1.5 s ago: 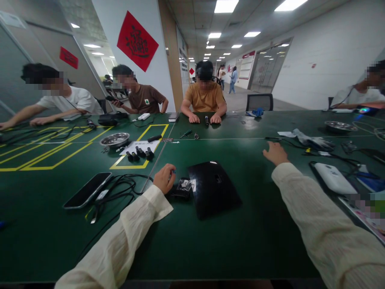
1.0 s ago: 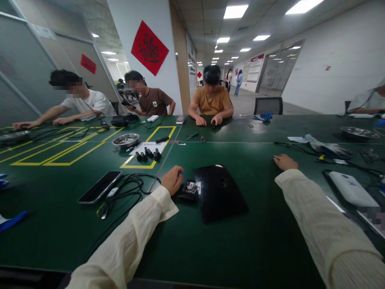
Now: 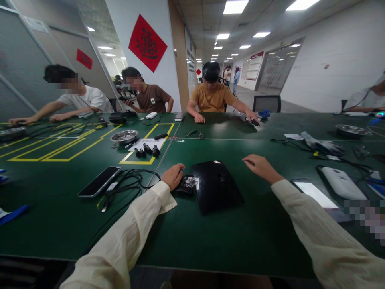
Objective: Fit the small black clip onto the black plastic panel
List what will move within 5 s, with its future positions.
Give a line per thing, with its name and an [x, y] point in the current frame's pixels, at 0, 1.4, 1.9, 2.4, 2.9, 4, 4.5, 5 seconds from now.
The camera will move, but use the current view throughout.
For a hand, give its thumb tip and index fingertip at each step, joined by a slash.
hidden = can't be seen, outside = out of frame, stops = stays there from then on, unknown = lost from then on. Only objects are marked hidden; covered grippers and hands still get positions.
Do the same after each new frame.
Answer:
small black clip: [186, 185] [183, 183] [186, 185] [188, 196] [223, 165] [223, 171] [222, 174] [221, 174]
small silver screw: [243, 160] [232, 169] [232, 169] [232, 169] hidden hidden hidden hidden
left hand: [181, 172]/[184, 169] [177, 165]/[178, 169] [178, 165]/[179, 166] [178, 165]/[180, 166] [178, 166]/[180, 165] [181, 167]/[182, 166] stops
right hand: [246, 162]/[242, 161] [188, 196]/[179, 186] [185, 203]/[177, 192] [188, 204]/[182, 193] [216, 157]/[217, 154] [215, 163]/[218, 161] [213, 166]/[217, 165] [228, 165]/[235, 170]

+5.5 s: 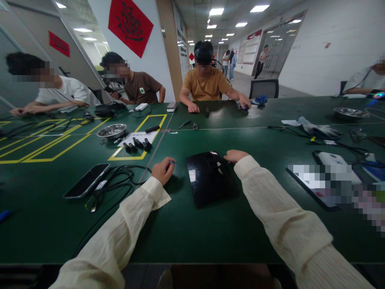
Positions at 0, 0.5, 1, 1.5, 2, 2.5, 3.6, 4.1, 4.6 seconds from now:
black plastic panel: [211, 178] [211, 178] [211, 178] [211, 178] [211, 178] [204, 178] [207, 171] [202, 175] [199, 175]
small black clip: [215, 165] [215, 165] hidden hidden hidden [218, 161] [233, 172] [227, 173] [220, 175]
left hand: [173, 164]/[175, 163] [176, 166]/[178, 164] [188, 177]/[191, 196] [192, 177]/[193, 186] [179, 168]/[179, 173] [176, 165]/[175, 172] [196, 172]/[195, 179] [199, 175]/[199, 180] [198, 174]/[198, 181]
right hand: [223, 159]/[228, 164] [214, 154]/[220, 160] [191, 184]/[197, 186] [197, 182]/[204, 180] [206, 160]/[209, 154] [213, 155]/[211, 155] [226, 164]/[220, 163] [222, 168]/[215, 164] [221, 169]/[216, 165]

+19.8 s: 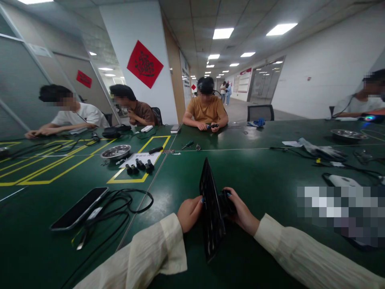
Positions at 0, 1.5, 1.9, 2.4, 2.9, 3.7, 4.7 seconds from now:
black plastic panel: [212, 209] [205, 202] stops
small black clip: [226, 204] [219, 201] [218, 200] [219, 201] [220, 201] stops
left hand: [203, 199]/[204, 209] [205, 192]/[199, 204] stops

